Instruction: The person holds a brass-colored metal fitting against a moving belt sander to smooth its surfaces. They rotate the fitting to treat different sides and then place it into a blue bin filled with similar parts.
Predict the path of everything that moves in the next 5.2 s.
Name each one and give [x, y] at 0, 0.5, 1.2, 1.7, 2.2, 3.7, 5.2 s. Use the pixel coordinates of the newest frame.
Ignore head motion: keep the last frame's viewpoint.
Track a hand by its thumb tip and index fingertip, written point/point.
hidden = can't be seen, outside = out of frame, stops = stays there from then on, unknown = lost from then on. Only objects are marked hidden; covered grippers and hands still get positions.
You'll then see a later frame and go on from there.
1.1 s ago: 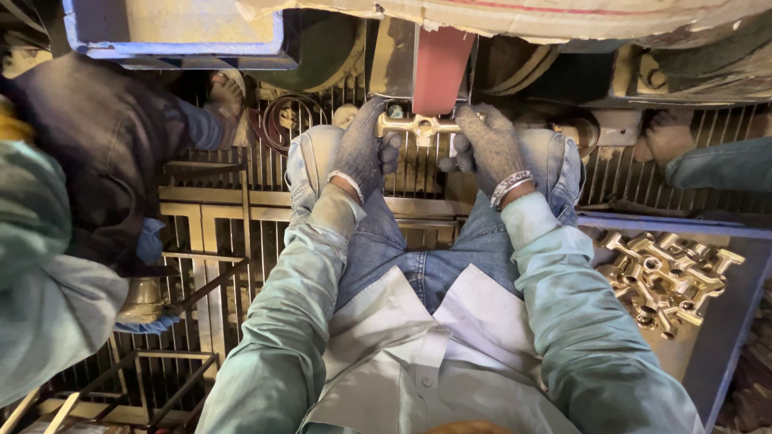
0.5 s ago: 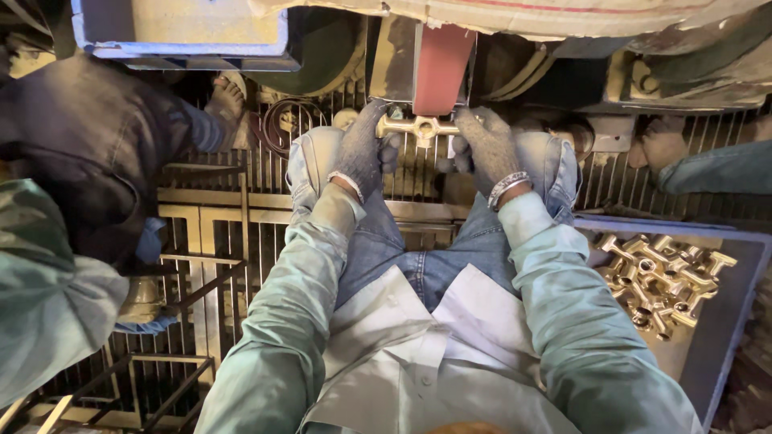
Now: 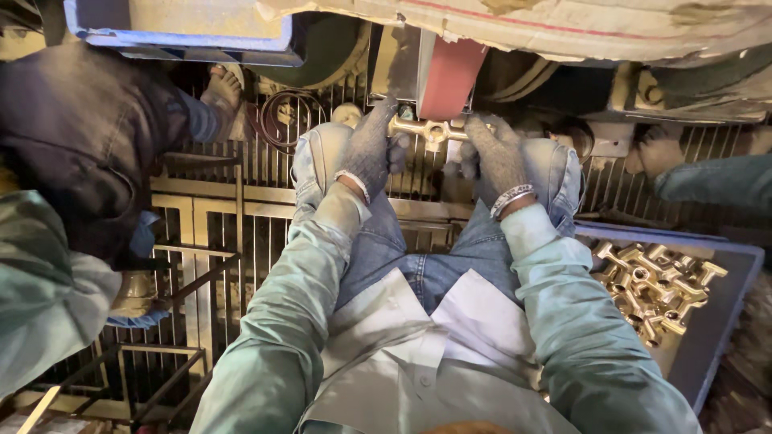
brass cross-shaped fitting: [434, 130] [434, 129] [431, 132] [444, 165] [416, 169] hidden hidden
left hand: [389, 98]/[399, 118] [389, 95]/[402, 109] [387, 98]/[398, 117] [400, 166]/[405, 135] [370, 144]/[374, 136] [404, 176]/[410, 173] [404, 178]/[401, 154]
right hand: [471, 119]/[460, 124] [469, 114]/[464, 116] [465, 110]/[458, 115] [508, 129]/[468, 154] [464, 147]/[440, 167] [660, 224]/[702, 211] [512, 192]/[478, 178]

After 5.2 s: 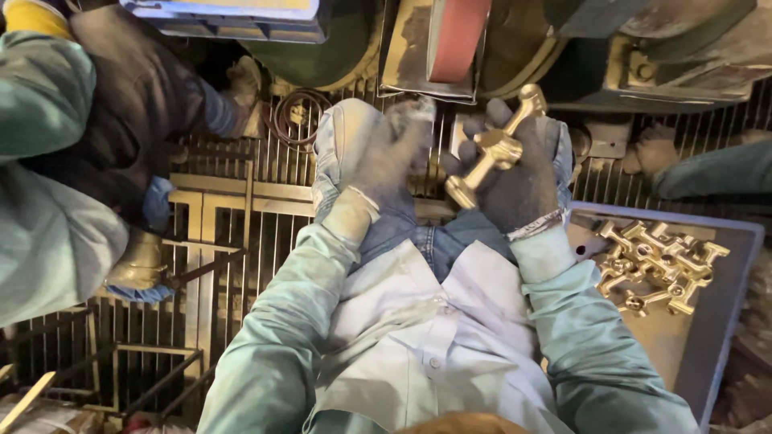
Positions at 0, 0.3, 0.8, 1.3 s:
brass cross-shaped fitting: [499, 148] [497, 143] [468, 111] [463, 87]
left hand: [425, 122]/[420, 108] [449, 129]/[461, 180] [425, 97]/[425, 107] [410, 54]/[425, 74]
right hand: [533, 119]/[499, 112] [518, 126]/[502, 114] [530, 109]/[508, 99] [512, 86]/[500, 83]

